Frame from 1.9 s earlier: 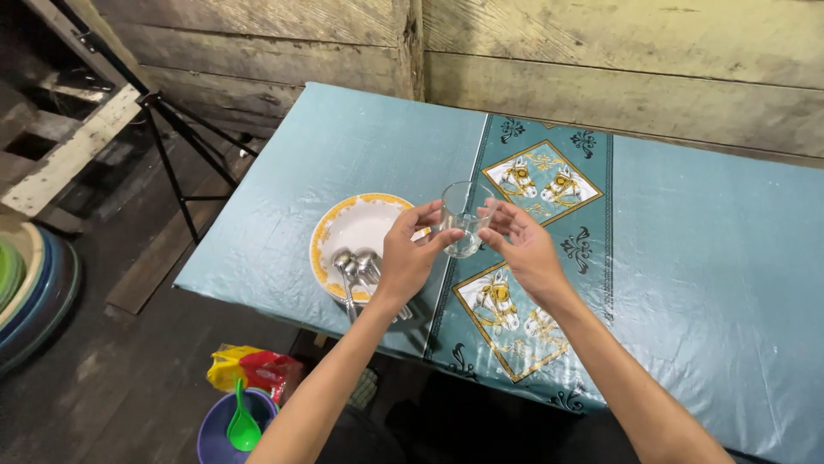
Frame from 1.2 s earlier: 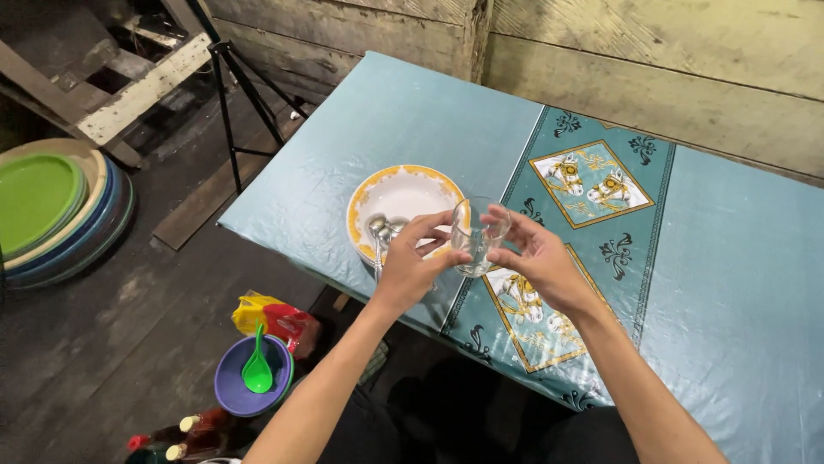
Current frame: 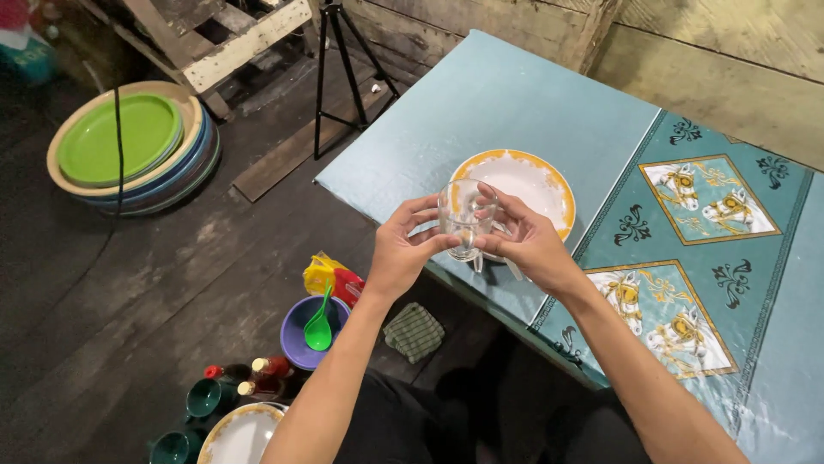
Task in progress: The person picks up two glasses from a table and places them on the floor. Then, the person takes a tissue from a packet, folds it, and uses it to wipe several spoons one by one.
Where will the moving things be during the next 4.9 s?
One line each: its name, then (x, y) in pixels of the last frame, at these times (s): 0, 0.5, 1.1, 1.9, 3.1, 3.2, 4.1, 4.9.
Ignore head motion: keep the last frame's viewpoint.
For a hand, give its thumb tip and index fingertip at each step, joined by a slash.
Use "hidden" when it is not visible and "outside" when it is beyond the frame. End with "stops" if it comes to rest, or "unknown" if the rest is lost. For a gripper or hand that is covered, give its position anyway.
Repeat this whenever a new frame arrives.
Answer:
clear drinking glass: (466, 220) (438, 233) (358, 258) (232, 337) (146, 426) (138, 440) outside outside
left hand: (463, 240)/(440, 197) (434, 249)/(414, 215) (359, 275)/(328, 248) (235, 365)/(189, 333) (152, 448)/(92, 438) (142, 462)/(84, 453) outside outside
right hand: (472, 246)/(483, 184) (452, 255)/(452, 199) (377, 278)/(360, 222) (265, 349)/(228, 294) (182, 417)/(135, 377) (177, 430)/(128, 389) outside outside

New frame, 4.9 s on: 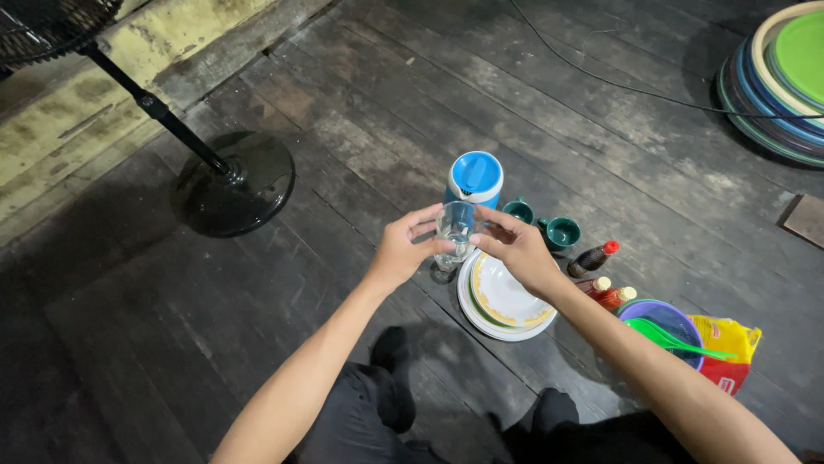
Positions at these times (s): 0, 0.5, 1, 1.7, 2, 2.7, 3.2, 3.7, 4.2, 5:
clear drinking glass: (456, 232) (457, 235) (456, 244) (446, 255) (445, 259) (444, 268) (446, 273) (443, 279) (439, 286) (439, 288)
left hand: (458, 246)/(440, 204) (458, 246)/(438, 212) (453, 258)/(437, 226) (442, 246)/(434, 239) (438, 253)/(434, 247) (441, 250)/(437, 256) (438, 250)/(437, 267) (433, 251)/(430, 271) (428, 257)/(431, 282) (427, 253)/(428, 279)
right hand: (467, 242)/(476, 206) (465, 244)/(476, 212) (463, 250)/(475, 222) (467, 236)/(462, 241) (467, 239)/(459, 248) (472, 246)/(457, 258) (478, 252)/(461, 266) (469, 258)/(454, 273) (467, 267)/(452, 282) (465, 269)/(451, 285)

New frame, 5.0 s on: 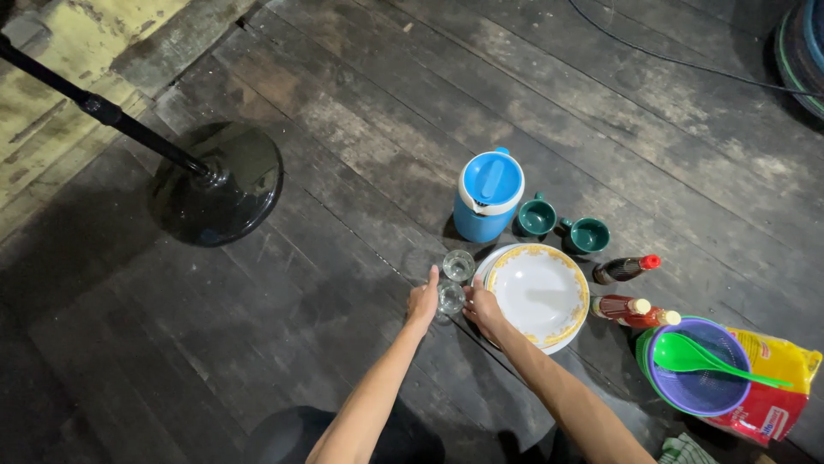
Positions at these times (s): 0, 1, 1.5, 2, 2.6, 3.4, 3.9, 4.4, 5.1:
left hand: (437, 266)/(438, 290) (451, 282)/(447, 278) (505, 289)/(500, 292) (583, 293)/(559, 281) (698, 350)/(643, 306) outside/(816, 338) outside outside outside
right hand: (478, 274)/(462, 288) (489, 271)/(486, 283) (541, 290)/(532, 285) (598, 307)/(630, 285) (693, 343)/(723, 327) outside outside outside outside

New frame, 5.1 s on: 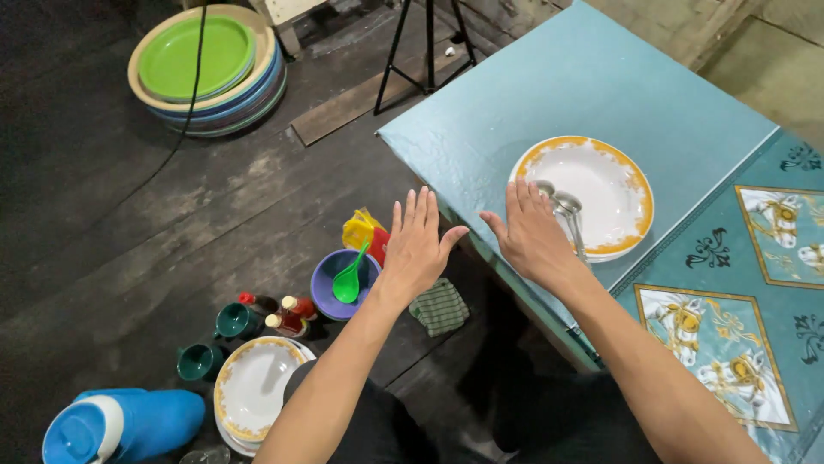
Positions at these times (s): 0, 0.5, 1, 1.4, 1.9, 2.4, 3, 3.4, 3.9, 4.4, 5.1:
left hand: (467, 230)/(432, 196) (554, 240)/(531, 198) (560, 238)/(534, 202) (546, 255)/(534, 204) (536, 277)/(546, 202) (552, 254)/(535, 190) (511, 208)/(514, 204) (477, 198)/(476, 186) (407, 205)/(397, 187) (372, 236)/(371, 217) (377, 237)/(371, 214)
right hand: (483, 214)/(511, 189) (577, 227)/(601, 212) (569, 228)/(584, 207) (569, 233)/(568, 210) (573, 231)/(570, 211) (574, 232)/(578, 214) (557, 204)/(560, 200) (510, 198)/(519, 191) (428, 211)/(426, 196) (402, 234)/(402, 220) (388, 245)/(397, 221)

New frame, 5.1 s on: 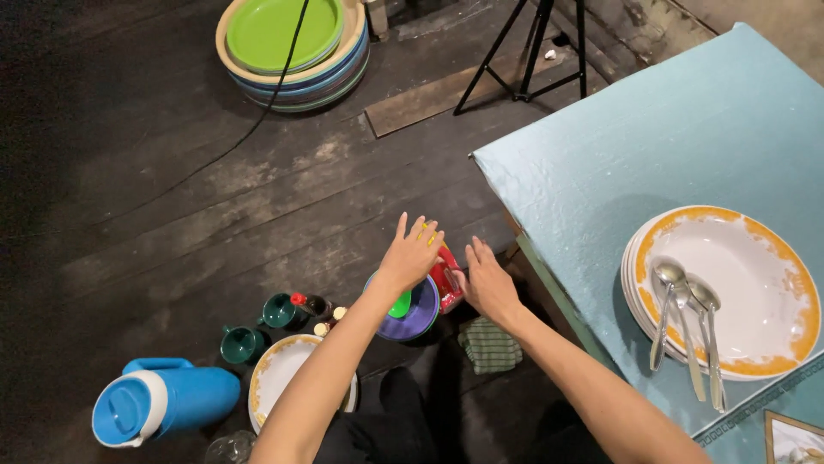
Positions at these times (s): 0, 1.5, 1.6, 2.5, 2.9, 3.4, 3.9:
red and yellow tissue packet: (442, 272) (442, 272) (442, 272) (438, 263) (443, 255) (446, 264) (457, 272)
left hand: (443, 261)/(441, 234) (430, 252)/(439, 244) (429, 253)/(438, 246) (425, 250)/(424, 249) (427, 240)/(429, 237) (419, 242)/(422, 233) (415, 250)/(429, 235)
right hand: (454, 273)/(468, 248) (443, 291)/(455, 277) (445, 294)/(454, 281) (449, 300)/(458, 284) (455, 290)/(453, 281) (474, 270)/(479, 269) (484, 270)/(485, 265)

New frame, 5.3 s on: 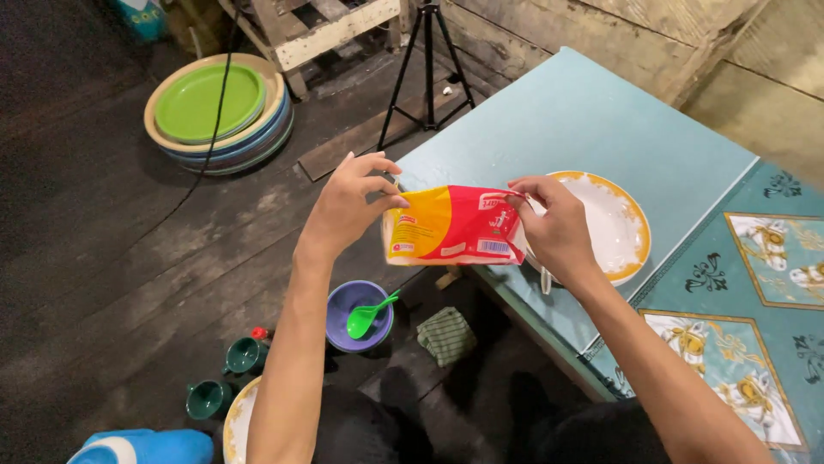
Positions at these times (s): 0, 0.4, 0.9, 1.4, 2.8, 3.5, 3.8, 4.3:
red and yellow tissue packet: (453, 227) (510, 228) (618, 249) (748, 306) (769, 408) (759, 415) (758, 405) (771, 398)
left hand: (407, 202)/(399, 201) (465, 195)/(456, 192) (574, 204)/(565, 201) (705, 243)/(691, 240) (738, 365)/(741, 358) (719, 416)/(688, 388) (712, 412)/(760, 372) (759, 372)/(775, 324)
right hand: (511, 199)/(510, 189) (580, 197)/(582, 192) (712, 232)/(717, 233) outside outside (796, 443)/(796, 434) (804, 421)/(808, 406) (758, 431)/outside

